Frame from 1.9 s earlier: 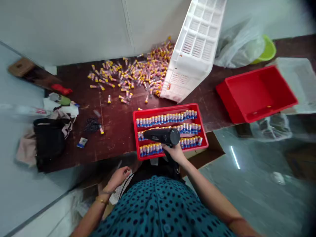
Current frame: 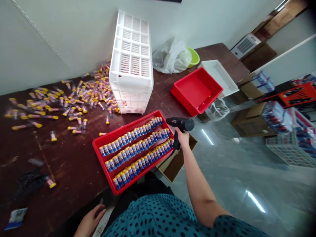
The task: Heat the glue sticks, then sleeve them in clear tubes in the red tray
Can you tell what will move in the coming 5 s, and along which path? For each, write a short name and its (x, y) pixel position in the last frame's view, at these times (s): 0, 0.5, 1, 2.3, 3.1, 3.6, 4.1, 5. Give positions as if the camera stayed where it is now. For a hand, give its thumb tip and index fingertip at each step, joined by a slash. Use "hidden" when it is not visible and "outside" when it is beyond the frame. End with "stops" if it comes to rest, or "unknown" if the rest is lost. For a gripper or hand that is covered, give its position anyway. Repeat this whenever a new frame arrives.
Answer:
black hair dryer: (182, 125) (133, 148) (133, 150) (191, 146) (174, 117) (170, 116) (186, 129) (135, 131)
left hand: (106, 210)/(107, 210) (109, 211)/(111, 210) (107, 222)/(110, 221) (112, 212)/(112, 213) (112, 219)/(112, 220) (116, 213)/(117, 214) unknown
right hand: (175, 129)/(174, 132) (132, 157)/(133, 155) (131, 161)/(133, 158) (182, 150)/(181, 153) (171, 124)/(174, 124) (170, 121)/(173, 124) (180, 134)/(183, 137) (135, 138)/(138, 137)

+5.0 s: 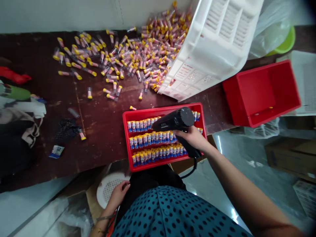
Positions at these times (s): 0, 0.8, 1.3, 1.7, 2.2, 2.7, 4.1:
black hair dryer: (178, 121) (207, 109) (219, 143) (204, 166) (234, 150) (249, 140) (224, 137)
row of blue and yellow glue sticks: (151, 124) (151, 124) (151, 124) (151, 124) (183, 126) (204, 120) (193, 119)
right hand: (177, 131)/(177, 130) (193, 116)/(194, 120) (209, 150)/(207, 150) (197, 173)/(194, 174) (230, 155)/(223, 154) (239, 142)/(231, 142) (218, 140)/(214, 138)

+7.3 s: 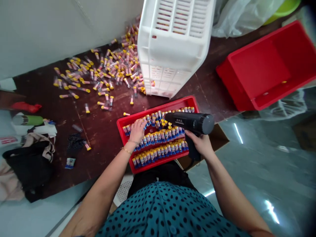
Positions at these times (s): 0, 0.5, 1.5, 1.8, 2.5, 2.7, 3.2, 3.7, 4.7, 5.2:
black hair dryer: (193, 124) (177, 126) (192, 126) (219, 131) (229, 126) (243, 130) (225, 124) (234, 128) (193, 120) (178, 121)
row of blue and yellow glue sticks: (157, 119) (161, 116) (153, 119) (154, 116) (172, 119) (173, 108) (182, 110) (167, 112) (162, 113) (154, 116)
left hand: (143, 132)/(148, 123) (131, 139)/(133, 132) (124, 134)/(123, 129) (167, 121)/(172, 117) (183, 111)/(187, 110) (188, 117)/(189, 117) (163, 120)/(164, 110) (180, 111)/(184, 103) (138, 128)/(139, 124) (132, 133)/(130, 128)
right hand: (186, 132)/(185, 129) (175, 134)/(174, 134) (185, 132)/(185, 131) (206, 134)/(206, 136) (219, 128)/(217, 129) (234, 133)/(228, 134) (219, 128)/(215, 127) (223, 131)/(218, 134) (190, 126)/(188, 124) (175, 127)/(174, 125)

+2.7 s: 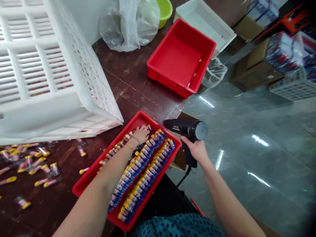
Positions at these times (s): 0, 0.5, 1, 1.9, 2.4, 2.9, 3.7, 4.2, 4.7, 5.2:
black hair dryer: (188, 129) (173, 132) (180, 132) (141, 151) (127, 162) (123, 174) (129, 175) (105, 188) (146, 160) (173, 151)
row of blue and yellow glue sticks: (123, 142) (129, 143) (118, 152) (112, 157) (107, 164) (108, 162) (114, 158) stops
left hand: (148, 135)/(150, 132) (124, 155)/(120, 145) (137, 135)/(136, 125) (101, 185)/(101, 177) (98, 195)/(94, 188) (92, 194)/(86, 184) (94, 198)/(95, 183) outside/(91, 233) (124, 204)/(128, 192) (135, 160)/(136, 152)
right hand: (182, 137)/(181, 137) (169, 140)/(168, 138) (173, 142)/(173, 144) (139, 162)/(141, 155) (125, 173)/(128, 166) (119, 189)/(123, 182) (122, 195)/(127, 186) (101, 206)/(106, 196) (141, 173)/(146, 166) (170, 162)/(170, 159)

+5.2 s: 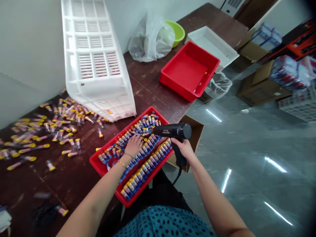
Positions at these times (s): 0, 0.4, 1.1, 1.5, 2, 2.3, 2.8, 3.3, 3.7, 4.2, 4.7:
black hair dryer: (176, 132) (189, 125) (198, 124) (191, 131) (193, 131) (194, 137) (179, 145) (165, 161) (165, 158) (153, 152) (141, 153)
row of blue and yellow glue sticks: (143, 149) (138, 155) (145, 148) (143, 151) (143, 146) (145, 145) (143, 149) (143, 146) (142, 150) (139, 151) (135, 157)
left hand: (143, 143)/(144, 138) (135, 143)/(136, 137) (153, 134)/(155, 128) (150, 138)/(150, 129) (150, 157)/(152, 148) (146, 148)/(147, 139) (126, 172)/(122, 161) (131, 166)/(132, 155) (114, 177)/(111, 165) (116, 181)/(114, 171) (115, 185)/(116, 174)
right hand: (173, 138)/(173, 140) (184, 131)/(183, 133) (194, 129)/(192, 133) (191, 136)/(190, 141) (188, 138)/(188, 142) (190, 142)/(190, 147) (173, 154)/(173, 157) (162, 168)/(165, 171) (158, 170)/(159, 170) (146, 164)/(148, 157) (138, 161)/(139, 156)

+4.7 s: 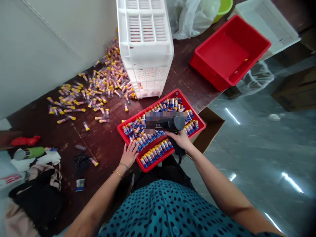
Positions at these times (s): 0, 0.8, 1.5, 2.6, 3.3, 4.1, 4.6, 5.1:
black hair dryer: (169, 124) (185, 114) (197, 136) (203, 130) (199, 132) (181, 137) (189, 120) (170, 123)
row of blue and yellow glue sticks: (149, 114) (151, 115) (152, 114) (152, 114) (159, 111) stops
row of blue and yellow glue sticks: (152, 134) (158, 129) (161, 129) (164, 127) (164, 126) (163, 126) (157, 129) (153, 134)
left hand: (137, 151)/(138, 142) (137, 136)/(139, 133) (148, 139)/(154, 131) (157, 133)/(159, 127) (150, 129)/(154, 129) (141, 134)/(140, 123) (141, 157)/(145, 153) (136, 148)/(139, 147)
right hand: (167, 130)/(166, 127) (180, 122)/(180, 122) (190, 142)/(190, 147) (199, 133)/(198, 137) (198, 137)/(196, 139) (179, 143)/(178, 146) (182, 127)/(181, 127) (168, 130)/(167, 128)

